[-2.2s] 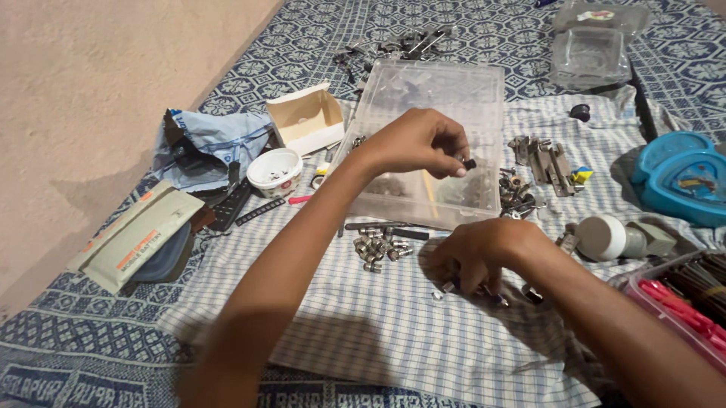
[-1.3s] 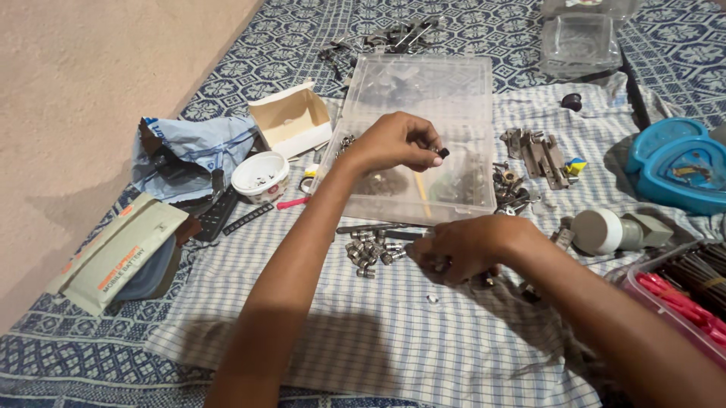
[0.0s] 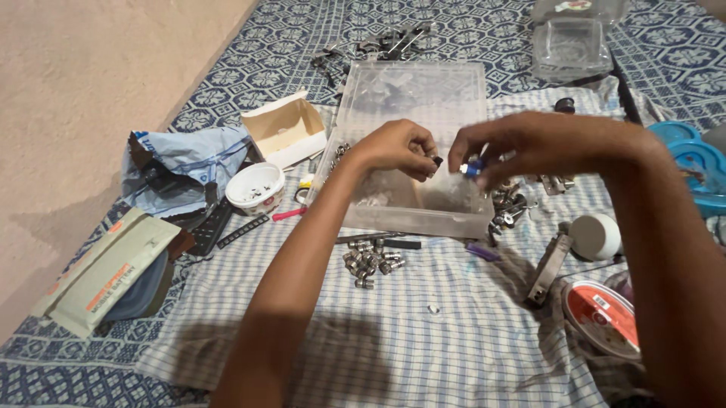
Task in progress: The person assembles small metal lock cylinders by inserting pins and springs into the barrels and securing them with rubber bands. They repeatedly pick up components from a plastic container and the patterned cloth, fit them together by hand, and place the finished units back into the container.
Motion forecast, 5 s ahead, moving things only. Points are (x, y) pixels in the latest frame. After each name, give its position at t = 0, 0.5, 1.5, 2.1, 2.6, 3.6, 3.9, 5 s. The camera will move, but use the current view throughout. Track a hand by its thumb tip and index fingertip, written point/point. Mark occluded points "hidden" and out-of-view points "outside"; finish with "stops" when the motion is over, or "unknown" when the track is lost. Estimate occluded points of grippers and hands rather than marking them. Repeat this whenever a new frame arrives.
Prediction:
black metal cylinder: (437, 161) (439, 178) (432, 175) stops
blue metal cylinder: (472, 168) (456, 151) (449, 149) (445, 153) (433, 122) hidden hidden (425, 180)
left hand: (431, 169)/(431, 162) (433, 186)/(434, 177) (420, 173)/(424, 156) (418, 186)/(426, 162) (431, 143)/(419, 130) (421, 178)/(435, 174) (421, 176)/(429, 178) (435, 161)/(433, 137)
right hand: (472, 186)/(448, 171) (459, 166)/(448, 146) (456, 164)/(445, 143) (458, 167)/(442, 147) (433, 134)/(432, 116) (452, 177)/(430, 160) (452, 182)/(431, 159) (447, 158)/(446, 135)

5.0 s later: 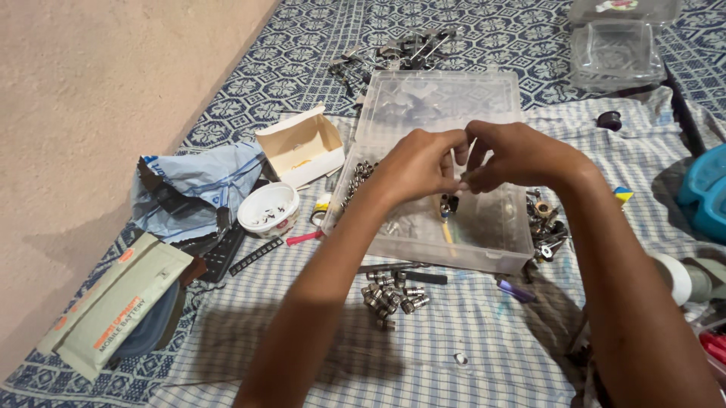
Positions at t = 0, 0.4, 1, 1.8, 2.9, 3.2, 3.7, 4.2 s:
left hand: (458, 189)/(455, 161) (454, 194)/(452, 181) (434, 230)/(435, 191) (441, 220)/(435, 194) (434, 221)/(437, 190) (433, 220)/(435, 192) (430, 216)/(433, 196) (428, 213)/(426, 199)
right hand: (472, 184)/(469, 158) (470, 185)/(465, 174) (468, 222)/(462, 179) (460, 222)/(456, 190) (461, 221)/(455, 190) (459, 223)/(452, 191) stops

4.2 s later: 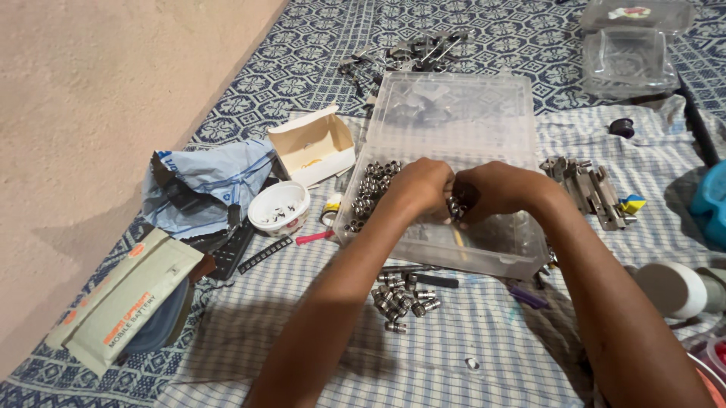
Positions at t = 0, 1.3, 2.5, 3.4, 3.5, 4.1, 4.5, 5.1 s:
yellow rubber band: hidden hidden hidden hidden hidden (334, 150) (353, 141) (478, 128)
left hand: (438, 215)/(436, 201) (276, 178)/(275, 164) (311, 145)/(295, 115) (313, 145)/(301, 143) (314, 145)/(303, 142) (307, 150)/(304, 134) (345, 159)/(336, 116) (488, 143)/(479, 146)
right hand: (467, 227)/(459, 198) (373, 213)/(370, 203) (347, 162)/(343, 156) (347, 182)/(336, 172) (342, 188)/(337, 174) (338, 151)/(339, 146) (362, 144)/(361, 142) (489, 130)/(487, 138)

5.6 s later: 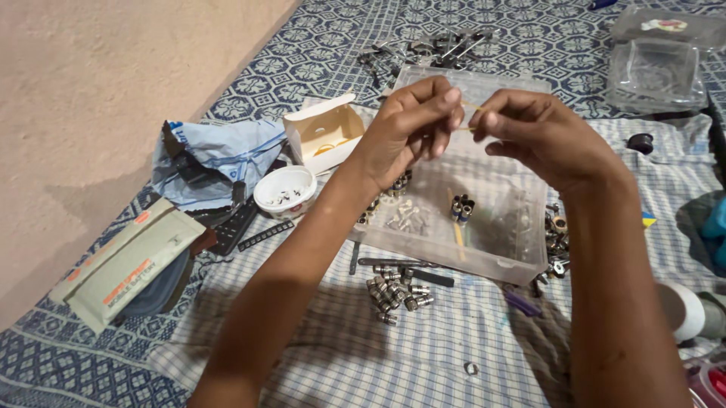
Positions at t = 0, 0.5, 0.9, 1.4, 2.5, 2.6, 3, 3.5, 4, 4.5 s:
yellow rubber band: (470, 117) (491, 65) (471, 105) (449, 146) (459, 187) (457, 188) (451, 196) (453, 203) hidden hidden
left hand: (448, 96)/(445, 113) (455, 140)/(453, 120) (431, 145)/(440, 138) (436, 140)/(434, 94) (437, 201)/(447, 182) (436, 201)/(446, 182) (430, 210)/(436, 192) (432, 212)/(443, 197) (428, 206)/(425, 195) (445, 198)/(446, 186)
right hand: (489, 115)/(487, 124) (540, 62)/(494, 42) (479, 144)/(449, 116) (460, 145)/(447, 156) (470, 208)/(474, 175) (469, 210)/(472, 177) (469, 219)/(466, 189) (466, 212)/(461, 193) (461, 213)/(460, 189) (467, 206)/(455, 193)

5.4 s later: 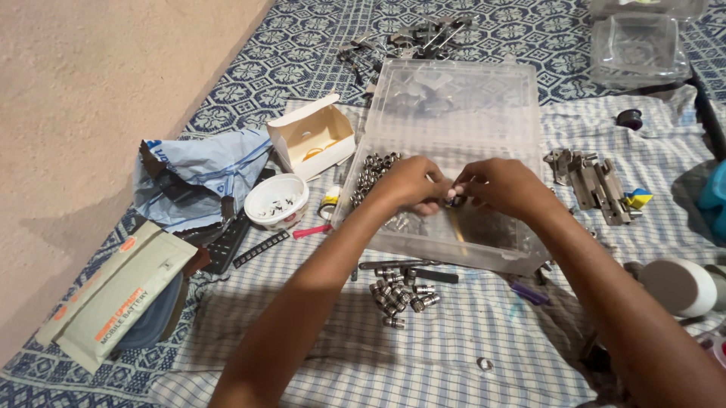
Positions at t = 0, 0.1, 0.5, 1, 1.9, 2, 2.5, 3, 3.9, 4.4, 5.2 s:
bundle of small metal cylinders: (455, 198) (456, 197) (454, 198) (452, 199) (455, 197) (453, 198) (448, 195) (438, 204) (393, 195) (387, 188) (379, 192)
left hand: (447, 192)/(442, 195) (453, 193)/(450, 199) (450, 193)/(442, 196) (450, 193)/(444, 188) (452, 189)/(444, 197) (450, 189)/(443, 197) (407, 135)/(399, 137) (397, 172)/(389, 158) (394, 167)/(386, 152) (393, 172)/(383, 159) (391, 171)/(378, 157)
right hand: (462, 189)/(459, 190) (460, 192)/(459, 189) (459, 191)/(459, 189) (458, 193)/(459, 189) (471, 183)/(459, 179) (469, 191)/(456, 182) (454, 209)/(442, 191) (441, 213)/(423, 193) (398, 208)/(399, 191) (404, 204)/(400, 173) (399, 199)/(382, 185)

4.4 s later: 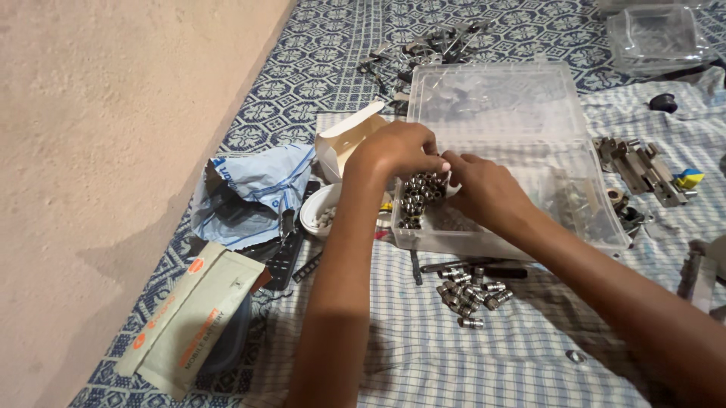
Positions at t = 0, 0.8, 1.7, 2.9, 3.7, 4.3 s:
bundle of small metal cylinders: (436, 187) (433, 192) (457, 198) (457, 198) hidden hidden
handful of silver metal cylinders: (491, 294) (491, 294) (497, 292) (499, 290) (573, 186) (501, 189)
left hand: (443, 170)/(426, 159) (442, 170)/(423, 157) (471, 300)/(476, 283) (463, 277)/(469, 265) (476, 188)/(481, 181) (485, 199)/(489, 181)
right hand: (451, 202)/(446, 172) (452, 197)/(433, 185) (520, 317)/(501, 273) (511, 326)/(483, 289) (562, 209)/(552, 194) (508, 205)/(494, 193)

